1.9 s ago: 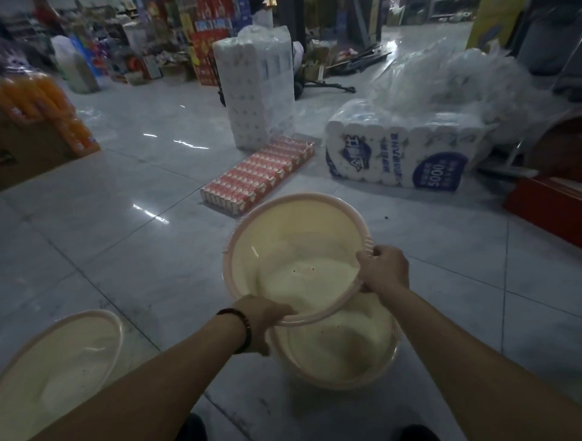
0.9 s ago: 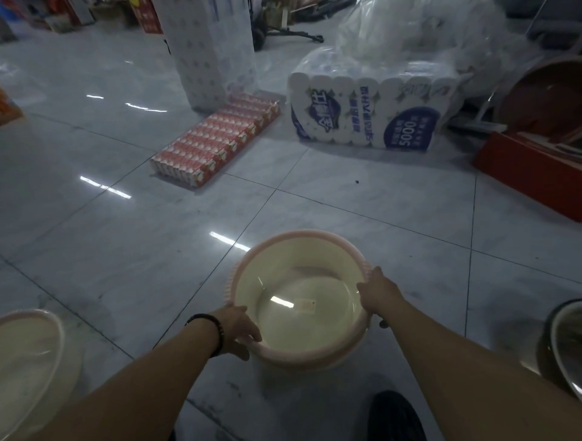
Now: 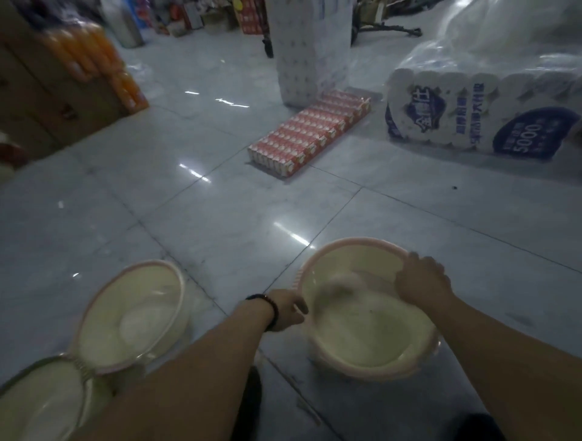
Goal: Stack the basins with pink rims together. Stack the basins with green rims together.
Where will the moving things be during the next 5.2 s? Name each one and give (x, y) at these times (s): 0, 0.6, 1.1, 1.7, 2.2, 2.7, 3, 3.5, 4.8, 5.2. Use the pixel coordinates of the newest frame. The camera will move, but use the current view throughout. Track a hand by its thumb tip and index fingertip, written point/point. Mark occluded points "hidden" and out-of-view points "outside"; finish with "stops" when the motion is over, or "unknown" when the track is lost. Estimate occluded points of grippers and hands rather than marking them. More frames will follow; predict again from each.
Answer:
cream basin with pink rim: (368, 307) (357, 319) (357, 319) (357, 319) (357, 319) (357, 319) hidden hidden hidden hidden
cream basin with pink rim: (132, 316) (132, 316) (145, 320) (201, 281) (354, 226) (369, 279) (366, 299) (362, 305) (291, 333) (291, 333)
left hand: (303, 317)/(305, 312) (126, 351)/(126, 334) (144, 364)/(152, 349) (175, 316)/(181, 310) (290, 281)/(298, 287) (302, 301)/(300, 289) (298, 302)/(292, 297) (297, 307)/(291, 306) outside outside
right hand: (403, 274)/(410, 269) (181, 326)/(190, 333) (209, 334)/(204, 338) (252, 263)/(263, 267) (439, 266)/(444, 260) (438, 322)/(450, 312) (434, 338)/(432, 340) (421, 326)/(459, 313) outside outside

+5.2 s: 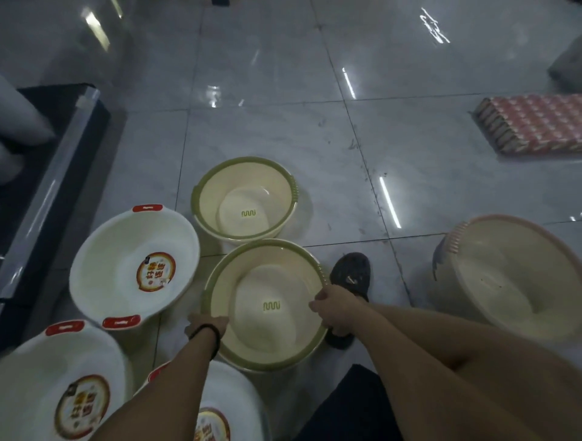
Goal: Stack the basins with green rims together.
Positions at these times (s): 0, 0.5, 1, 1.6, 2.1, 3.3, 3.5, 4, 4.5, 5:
cream basin with green rim: (266, 305) (289, 268) (472, 183) (518, 267) (499, 280) (506, 271) stops
cream basin with green rim: (245, 199) (245, 199) (245, 199) (245, 199) (245, 199) (245, 199) (238, 202) (263, 196) (467, 133) (577, 247)
left hand: (230, 318)/(202, 322) (236, 296)/(233, 286) (424, 165)/(425, 156) (481, 225)/(470, 222) (457, 239)/(454, 243) (263, 233)/(256, 216) (260, 234)/(264, 226) (281, 223)/(291, 215) (494, 191)/(524, 192) (514, 244)/(540, 256)
right hand: (310, 303)/(316, 303) (364, 258)/(384, 254) outside outside outside (345, 217)/(353, 227) (324, 222)/(325, 219) (347, 223)/(353, 222) outside outside

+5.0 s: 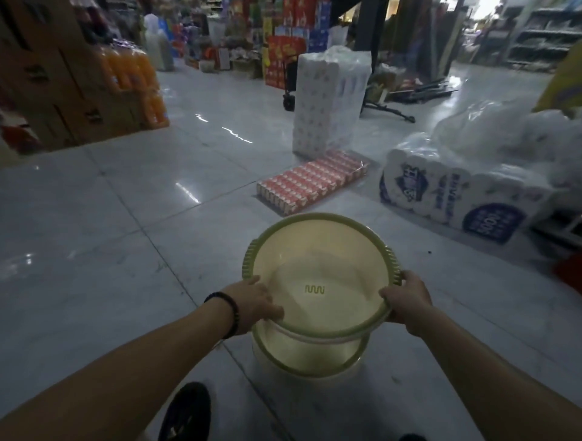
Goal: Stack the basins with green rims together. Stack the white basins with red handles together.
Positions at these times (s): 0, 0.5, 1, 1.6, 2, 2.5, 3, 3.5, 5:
cream basin with green rim: (321, 276) (309, 316) (309, 321) (225, 334) (199, 334) outside outside outside hidden
left hand: (253, 315)/(277, 312) (268, 340)/(276, 333) (279, 359)/(281, 356) (197, 371)/(183, 373) (120, 362)/(115, 366) outside unknown
right hand: (384, 295)/(391, 279) (361, 320)/(368, 314) (367, 329)/(364, 325) (273, 331)/(279, 327) (250, 318)/(267, 312) outside outside outside outside

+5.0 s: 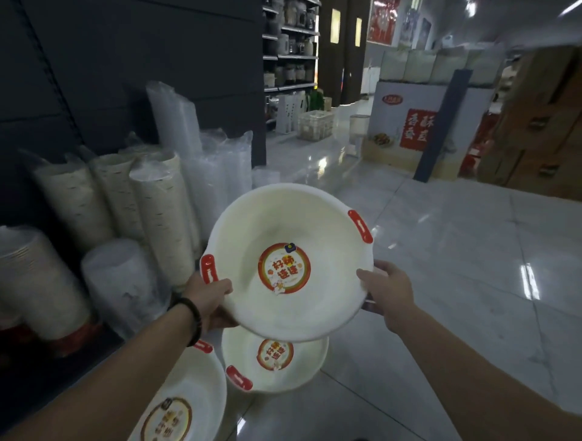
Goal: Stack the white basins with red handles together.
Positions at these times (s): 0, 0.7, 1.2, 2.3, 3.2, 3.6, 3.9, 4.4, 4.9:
white basin with red handles: (288, 262) (277, 326) (293, 340) (321, 346) (319, 364) (319, 364) (319, 364) hidden hidden
white basin with red handles: (182, 400) (182, 400) (182, 400) (182, 400) (168, 404) (233, 346) (294, 322) (317, 363) (318, 375)
left hand: (232, 290)/(230, 280) (242, 359)/(219, 356) (255, 377)/(241, 365) (274, 358)/(256, 346) (202, 423)/(201, 404) (258, 393)/(265, 377) (302, 376)/(283, 333) (269, 364)/(262, 357) (270, 369)/(260, 361)
right hand: (357, 274)/(369, 263) (322, 334)/(320, 327) (344, 370)/(340, 365) (349, 332)/(359, 325) (259, 342)/(266, 350) (287, 307)/(297, 307) (354, 317)/(357, 307) (373, 349)/(374, 346) (369, 351)/(375, 355)

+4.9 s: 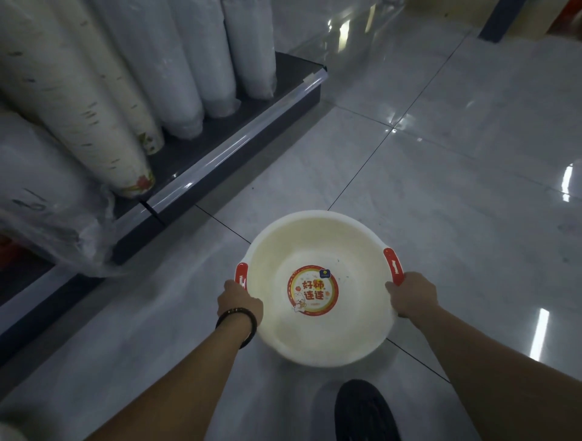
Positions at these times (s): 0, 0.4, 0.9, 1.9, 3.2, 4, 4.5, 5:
white basin with red handles: (320, 287) (316, 292) (314, 355) (314, 355) (314, 355) (314, 355) (314, 355) hidden
white basin with red handles: outside outside outside outside (205, 224) (314, 200) (330, 233) (317, 283)
left hand: (249, 304)/(239, 292) (249, 301)/(231, 290) outside outside (33, 226)/(33, 232) (218, 241)/(214, 218) (248, 275)/(249, 252) (257, 314)/(241, 310)
right hand: (389, 283)/(396, 287) (360, 255)/(379, 247) (20, 320)/(57, 325) outside (317, 236)/(319, 232) (433, 228)/(443, 228) (418, 276)/(417, 262) (392, 302)/(392, 303)

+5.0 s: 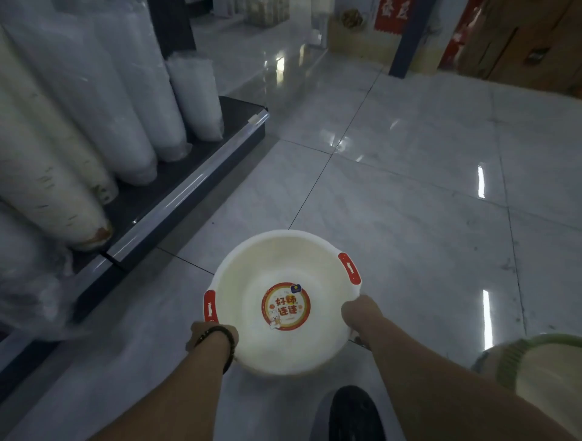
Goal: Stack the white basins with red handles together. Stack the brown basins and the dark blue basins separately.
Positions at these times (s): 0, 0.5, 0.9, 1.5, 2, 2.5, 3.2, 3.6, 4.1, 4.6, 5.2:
left hand: (233, 341)/(216, 341) (237, 336)/(235, 341) (180, 336)/(177, 327) unknown
right hand: (346, 306)/(347, 307) (333, 310)/(356, 302) (244, 296)/(253, 288) unknown

